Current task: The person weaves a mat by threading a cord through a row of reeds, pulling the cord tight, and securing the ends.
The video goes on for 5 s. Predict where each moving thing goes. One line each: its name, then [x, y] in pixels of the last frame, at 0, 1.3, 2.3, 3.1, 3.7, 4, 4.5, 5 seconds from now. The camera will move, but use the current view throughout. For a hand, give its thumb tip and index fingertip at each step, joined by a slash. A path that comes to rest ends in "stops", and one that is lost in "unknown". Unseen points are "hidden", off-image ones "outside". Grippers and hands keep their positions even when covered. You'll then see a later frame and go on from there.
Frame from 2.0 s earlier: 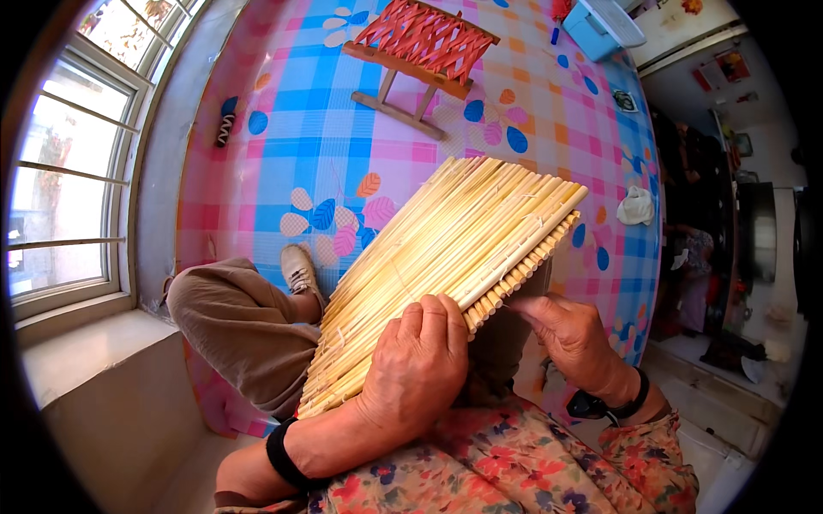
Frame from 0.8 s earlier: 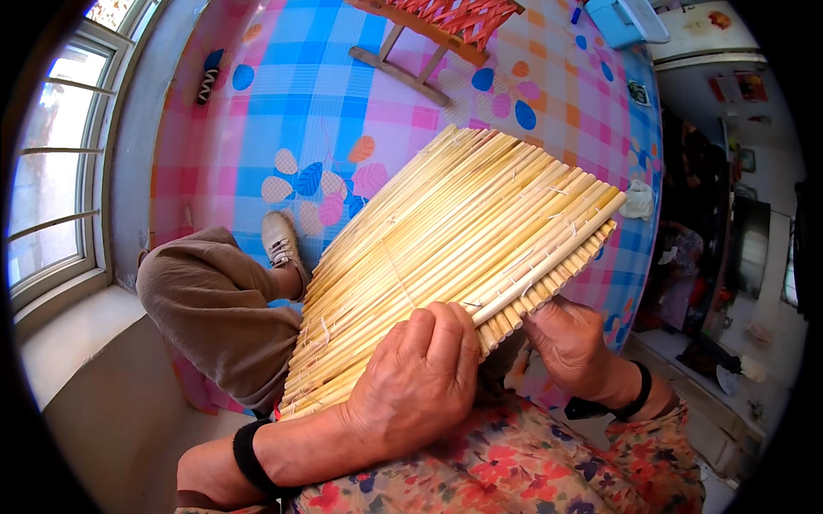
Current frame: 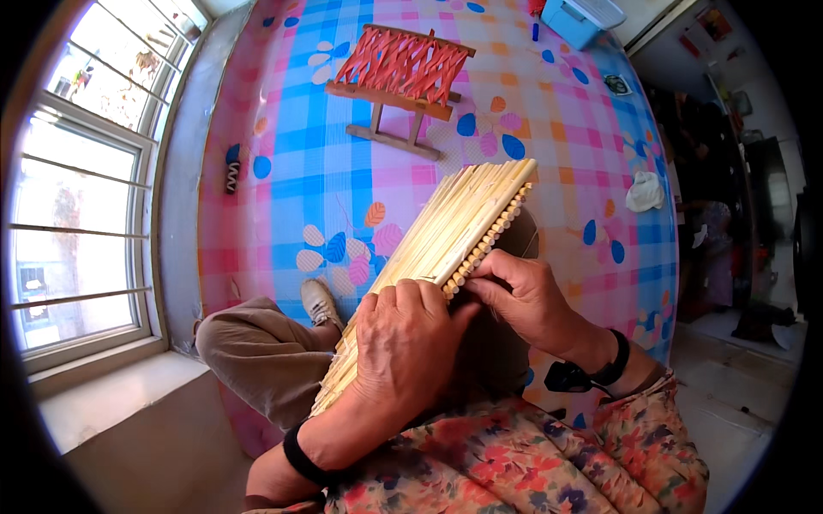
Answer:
woven reed mat: [431, 251] [410, 238] [413, 235] [387, 227] [371, 222] [340, 239] [321, 270] [324, 272]
needle with thin white cord: [473, 271] [454, 244] hidden [427, 235] [360, 243] [342, 296] [260, 303] [262, 307]
left hand: [459, 312]/[429, 307] [418, 244]/[390, 240] [423, 244]/[397, 252] [350, 233]/[330, 242] [280, 244]/[270, 268] [250, 268]/[248, 295] [236, 307]/[241, 324] [232, 312]/[239, 329]
right hand: [470, 288]/[470, 281] [445, 229]/[428, 236] [456, 240]/[456, 239] [453, 242]/[446, 235] [389, 265]/[391, 259] [368, 293]/[359, 288] [313, 311]/[276, 303] [311, 317]/[274, 307]

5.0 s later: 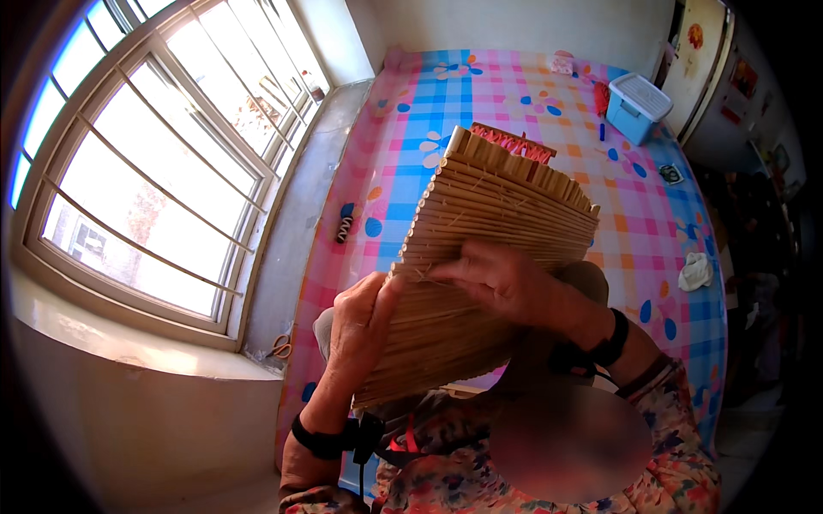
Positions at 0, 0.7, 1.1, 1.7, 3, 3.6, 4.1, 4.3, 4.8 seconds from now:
woven reed mat: [469, 263] [472, 266] [474, 266] [477, 265] [480, 268] [481, 269] [497, 306] stops
left hand: [396, 279]/[387, 299] [397, 281]/[388, 302] [399, 280]/[395, 297] [406, 280]/[396, 300] [410, 280]/[399, 302] [415, 284]/[404, 297] [496, 332]/[479, 330] [521, 349]/[499, 338] [507, 368]/[507, 338]
right hand: [458, 288]/[435, 276] [463, 292]/[436, 278] [465, 289]/[438, 275] [468, 289]/[443, 276] [474, 290]/[445, 277] [477, 291]/[450, 279] [528, 335]/[519, 322] [544, 346]/[537, 334] [545, 356]/[540, 341]

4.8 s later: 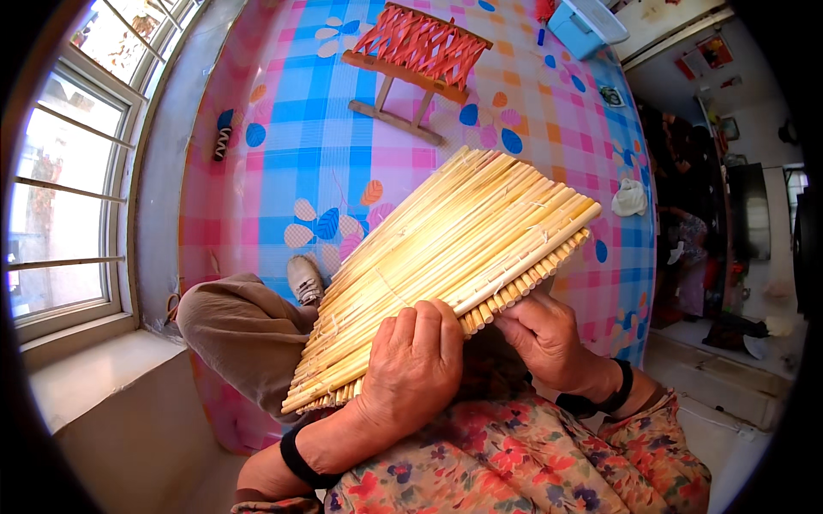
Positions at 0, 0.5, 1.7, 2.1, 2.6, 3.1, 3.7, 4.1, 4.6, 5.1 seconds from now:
woven reed mat: [424, 260] [432, 268] [435, 259] [440, 237] [390, 189] [357, 172] [346, 176] [303, 234] [272, 251] [284, 249]
needle with thin white cord: hidden hidden hidden hidden [510, 294] [359, 189] [289, 203] [220, 294] [197, 312] [207, 317]
left hand: [443, 336]/[441, 301] [444, 349]/[452, 312] [475, 344]/[455, 305] [462, 306]/[431, 288] [382, 222]/[357, 232] [310, 196]/[301, 189] [241, 226]/[240, 237] [203, 294]/[204, 315] [188, 315]/[194, 332] [196, 315]/[206, 316]
right hand: [495, 323]/[487, 304] [527, 336]/[513, 318] [516, 321]/[512, 302] [481, 298]/[471, 276] [528, 306]/[524, 301] [392, 210]/[380, 195] [345, 230]/[313, 198] [282, 305]/[235, 292] [260, 330]/[214, 314] [268, 327]/[228, 313]

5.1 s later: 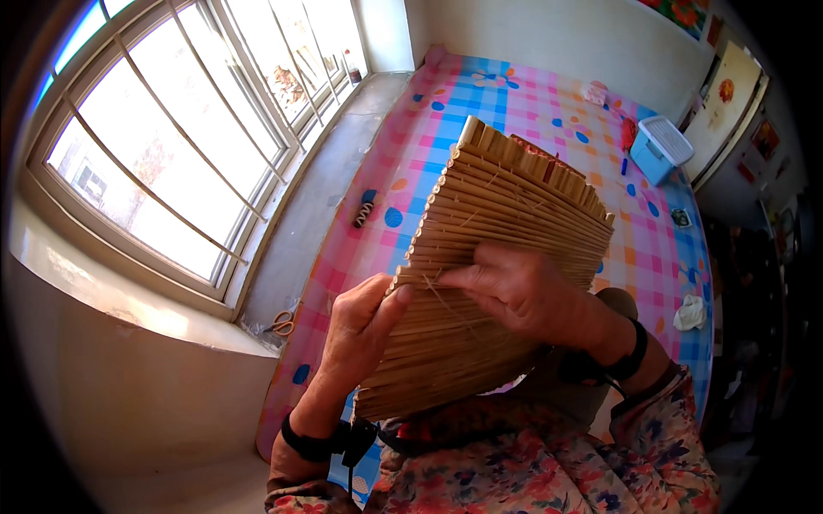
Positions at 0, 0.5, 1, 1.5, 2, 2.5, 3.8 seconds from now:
woven reed mat: [478, 267] [481, 269] [523, 279] [546, 316] [550, 317] [545, 318] [539, 317]
needle with thin white cord: [432, 283] [435, 285] [524, 307] hidden hidden hidden hidden
left hand: [407, 288]/[401, 297] [408, 292]/[402, 300] [506, 311]/[494, 294] [552, 368]/[549, 346] [541, 380]/[556, 349] [545, 381]/[556, 349] [546, 380]/[550, 347]
right hand: [469, 296]/[449, 283] [472, 301]/[453, 286] [553, 322]/[537, 304] [584, 368]/[579, 355] [592, 375]/[585, 362] [589, 367]/[583, 353] [600, 365]/[592, 356]

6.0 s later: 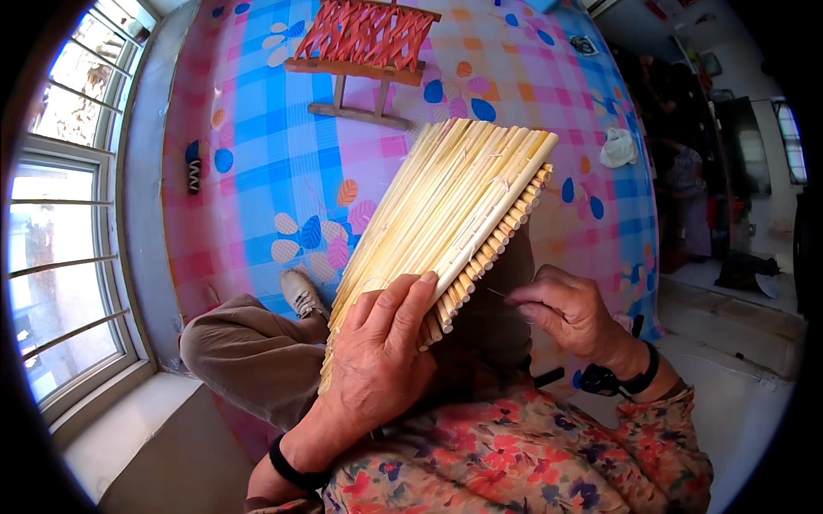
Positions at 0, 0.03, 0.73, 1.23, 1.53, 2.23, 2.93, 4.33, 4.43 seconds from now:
woven reed mat: [431, 231] [427, 230] [321, 194] [325, 186] [323, 186] [364, 184] [426, 240] stops
needle with thin white cord: [499, 294] [488, 288] [310, 209] [296, 195] [293, 195] hidden hidden hidden hidden
left hand: [407, 345]/[428, 272] [402, 340]/[424, 268] [256, 269]/[267, 197] [258, 259]/[265, 195] [255, 260]/[261, 196] [315, 282]/[320, 220] [432, 350]/[446, 282] [431, 355]/[450, 292] [431, 355]/[449, 294]
right hand: [518, 312]/[510, 298] [514, 311]/[505, 296] [350, 234]/[324, 206] [339, 216]/[309, 188] [336, 215]/[306, 190] [394, 240]/[369, 221] [503, 302]/[489, 281] stops

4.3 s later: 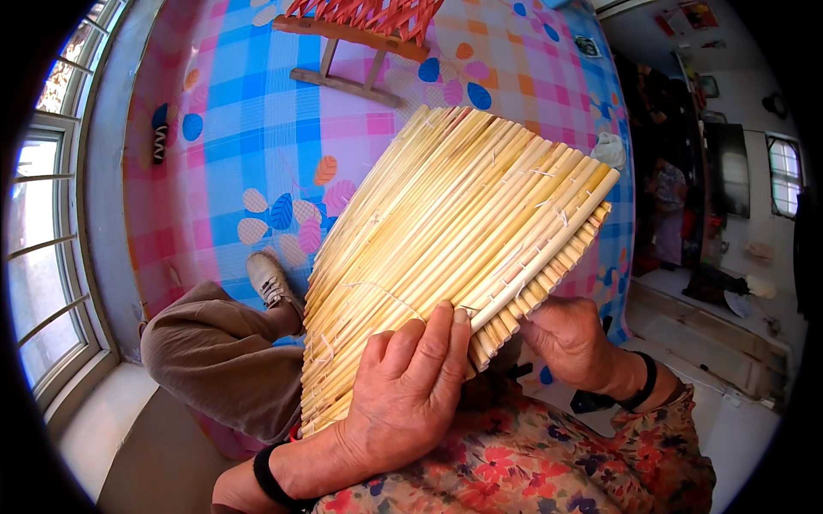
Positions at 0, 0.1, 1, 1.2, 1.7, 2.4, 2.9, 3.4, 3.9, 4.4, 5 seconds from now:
left hand: [430, 376]/[461, 316] [429, 377]/[459, 318] [447, 370]/[461, 308] [450, 372]/[464, 308] [438, 375]/[466, 313] [439, 380]/[466, 308] [436, 380]/[460, 319] [435, 379]/[462, 317] [439, 371]/[464, 312] [450, 374]/[464, 309] [450, 370]/[463, 308]
right hand: [514, 332]/[500, 309] [514, 329]/[503, 307] [527, 333]/[503, 308] [531, 334]/[507, 311] [533, 333]/[517, 316] [533, 329]/[515, 314] [520, 333]/[511, 318] [522, 330]/[505, 307] [525, 336]/[503, 310] [523, 329]/[509, 316] [509, 317]/[505, 312]

